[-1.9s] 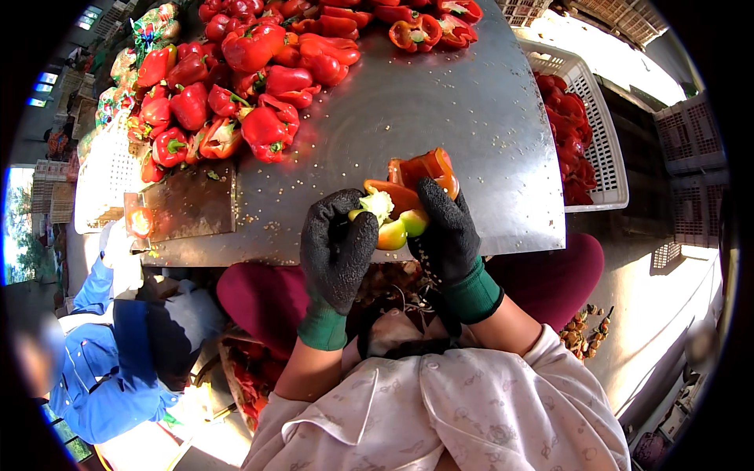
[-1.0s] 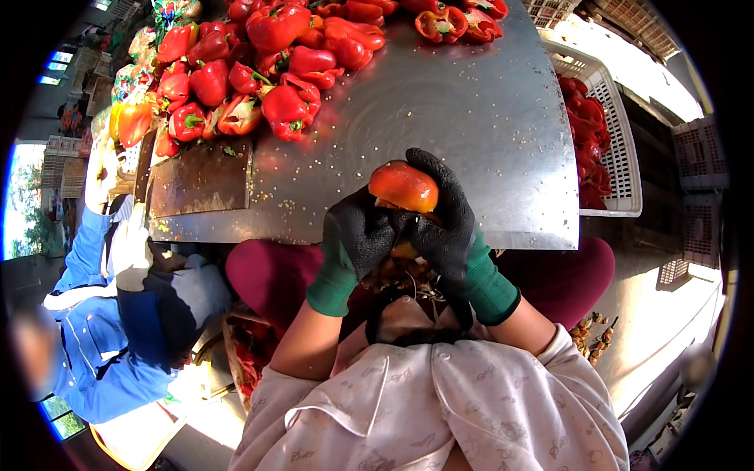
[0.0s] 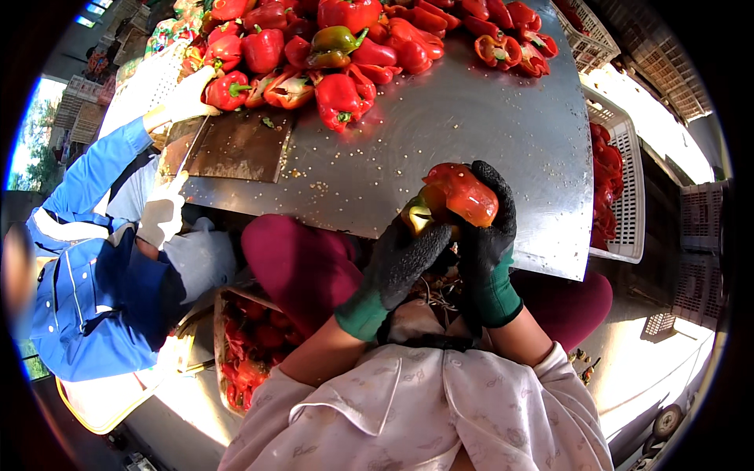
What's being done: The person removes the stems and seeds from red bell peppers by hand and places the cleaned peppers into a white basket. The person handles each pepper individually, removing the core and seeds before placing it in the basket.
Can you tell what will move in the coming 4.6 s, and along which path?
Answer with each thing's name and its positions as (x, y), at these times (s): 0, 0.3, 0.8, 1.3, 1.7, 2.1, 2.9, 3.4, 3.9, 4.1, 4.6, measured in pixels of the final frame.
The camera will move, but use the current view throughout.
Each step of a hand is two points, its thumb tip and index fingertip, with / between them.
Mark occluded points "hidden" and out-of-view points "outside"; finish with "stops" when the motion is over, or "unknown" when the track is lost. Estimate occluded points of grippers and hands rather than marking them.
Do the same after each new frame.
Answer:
orange-red and green bell pepper: (454, 198) (433, 215) (350, 250) hidden hidden hidden hidden hidden hidden hidden hidden
green and brown bell pepper: (332, 47) (332, 47) (332, 47) (332, 47) (332, 47) (332, 47) (332, 47) (318, 57) (426, 127) (446, 143) (456, 156)
left hand: (441, 234)/(438, 211) (428, 239)/(406, 194) (336, 258)/(320, 222) (278, 334)/(266, 320) (292, 314)/(266, 304) (301, 313)/(276, 300) (311, 92)/(289, 55) (309, 54)/(297, 47) (372, 122)/(384, 117) (395, 142)/(407, 135) (439, 189)/(411, 138)
right hand: (462, 202)/(476, 167) (456, 218)/(450, 189) (384, 280)/(371, 248) (485, 170)/(480, 147) (485, 165)/(480, 140) (428, 289)/(417, 267) (444, 250)/(428, 233) (413, 194)/(428, 146) (462, 122)/(452, 103) (463, 155)/(456, 128) (449, 175)/(452, 147)

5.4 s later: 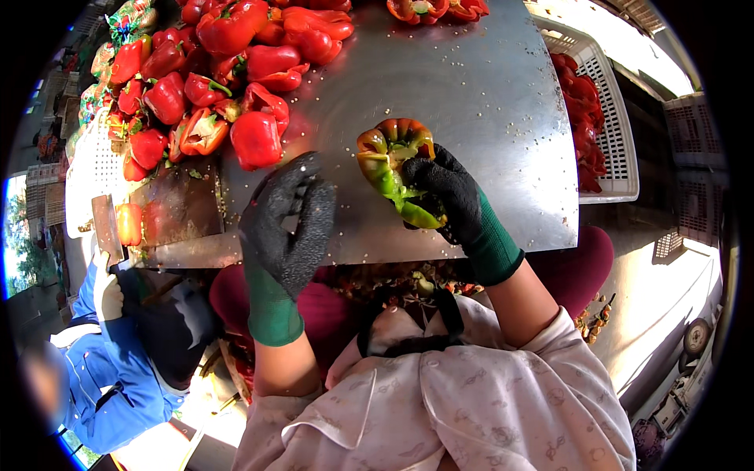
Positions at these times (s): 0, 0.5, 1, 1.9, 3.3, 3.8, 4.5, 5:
green and brown bell pepper: (397, 167) (391, 179) (409, 190) (340, 230) hidden hidden hidden hidden
left hand: (334, 189)/(322, 162) (387, 163)/(367, 134) (326, 185)/(328, 177) (293, 253)/(307, 214) (257, 358)/(243, 359) (268, 359)/(255, 359) (269, 343)/(248, 334) (240, 344)/(221, 339)
right hand: (415, 167)/(400, 148) (391, 177)/(394, 161) (415, 178)/(413, 164) (357, 223)/(349, 186) (370, 176)/(353, 167) (392, 220)/(381, 210) (428, 223)/(417, 216) (399, 253)/(387, 227)

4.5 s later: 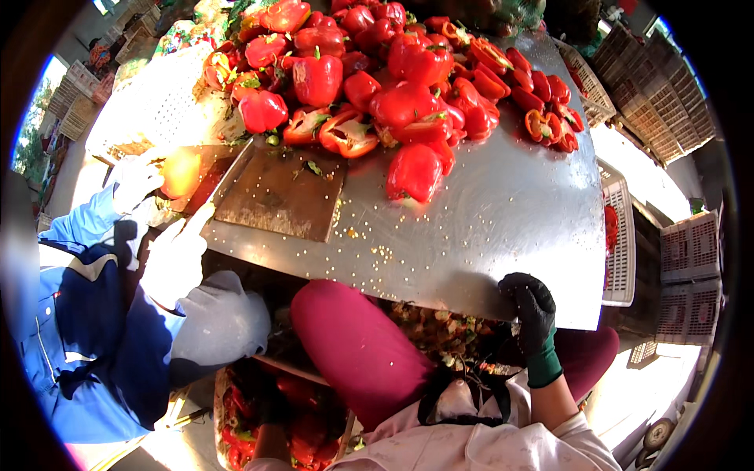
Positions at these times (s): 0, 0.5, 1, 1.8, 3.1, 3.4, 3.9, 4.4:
red bell pepper half with pale core: (348, 134) (348, 134) (333, 140) (499, 262) (572, 261) hidden hidden hidden
large glossy red bell pepper half: (413, 174) (413, 174) (413, 174) (413, 174) (413, 174) (410, 175) (509, 262) (523, 258)
left hand: (268, 376)/(247, 358) (256, 368)/(232, 354) (325, 135)/(310, 114) (492, 282)/(469, 235) (471, 273)/(463, 238) (419, 190)/(387, 145) (491, 257)/(485, 237) (513, 278)/(499, 237)
right hand: (522, 289)/(513, 283) (495, 309)/(493, 286) (534, 310)/(523, 293) (511, 279)/(496, 231) (597, 263)/(578, 245) (594, 271)/(572, 248) (530, 252)/(499, 232) (531, 269)/(530, 235)

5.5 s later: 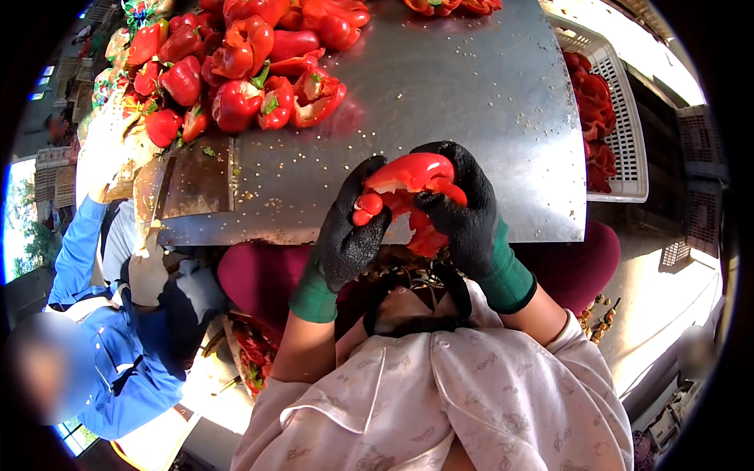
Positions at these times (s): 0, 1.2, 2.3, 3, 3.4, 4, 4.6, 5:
hollow red bell pepper half: (317, 98) (317, 98) (351, 85) (424, 92) (418, 136) (396, 174) (539, 104) hidden
red bell pepper half with green stem: (276, 102) (276, 102) (276, 102) (276, 102) (276, 102) (276, 102) (285, 94) (379, 155)
left hand: (382, 209)/(376, 163) (349, 193)/(351, 178) (339, 83)/(343, 53) (383, 127)/(379, 105) (384, 178)/(389, 148) (354, 239)/(347, 208) (313, 101)/(286, 96) (378, 156)/(381, 138)
right hand: (429, 202)/(421, 159) (426, 185)/(436, 150) (446, 182)/(454, 130) (449, 131)/(428, 101) (421, 152)/(420, 132) (435, 175)/(410, 145) (561, 141)/(544, 119) (425, 211)/(446, 127)

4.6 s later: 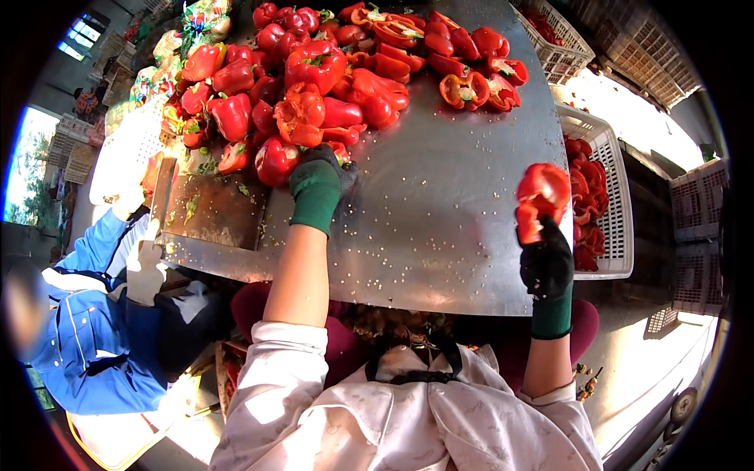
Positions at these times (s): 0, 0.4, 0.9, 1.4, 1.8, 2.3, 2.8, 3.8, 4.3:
red bell pepper half with green stem: (333, 155) (415, 232) (451, 261) (435, 258) (606, 213) hidden hidden hidden hidden
small red bell pepper piece: hidden (430, 136) (430, 136) (430, 136) (432, 136) (506, 238) (474, 296) hidden hidden
torn orange-red bell pepper: (300, 115) (300, 115) (300, 115) (300, 115) (300, 115) (300, 115) (300, 115) (318, 127) (459, 221)
left hand: (353, 167)/(330, 155) (408, 231)/(411, 215) (417, 288)/(425, 269) (385, 314)/(392, 287) (426, 144)/(414, 118) (453, 262)/(454, 221) (421, 285)/(411, 232) (314, 120)/(311, 96) (455, 194)/(467, 147)
right hand: (556, 232)/(545, 213) (437, 281)/(465, 215) (441, 278)/(433, 222) (440, 261)/(427, 229) (598, 252)/(607, 234) (469, 254)/(445, 231) (455, 288)/(438, 243) (469, 255)/(460, 233) (449, 223)/(448, 192)

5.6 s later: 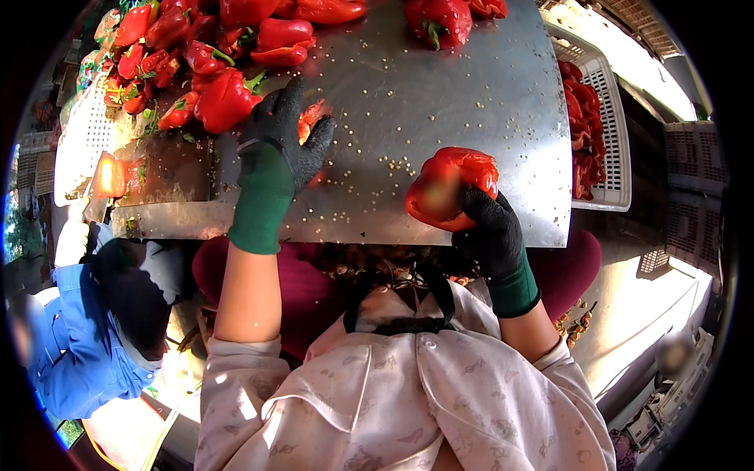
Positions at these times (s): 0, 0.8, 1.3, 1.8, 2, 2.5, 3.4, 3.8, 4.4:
torn orange-red bell pepper: (452, 188) (432, 195) (433, 190) (376, 207) (385, 221) (465, 155) hidden hidden hidden
ragged red pepper fragment: (311, 125) (277, 160) (277, 160) (277, 160) (277, 160) (312, 153) (374, 227) (338, 220) hidden
left hand: (328, 128)/(306, 91) (389, 192)/(386, 171) (307, 205)/(312, 183) (289, 220)/(286, 193) (264, 183)/(255, 157) (297, 159)/(299, 134) (373, 231)/(369, 209) (327, 197)/(320, 181) (366, 170)/(365, 140)
right hand: (456, 222)/(450, 185) (437, 238)/(429, 200) (437, 232)/(435, 186) (404, 194)/(377, 160) (402, 211)/(375, 178) (482, 167)/(474, 139) (382, 240)/(379, 193) (397, 252)/(403, 225) (415, 280)/(407, 263)

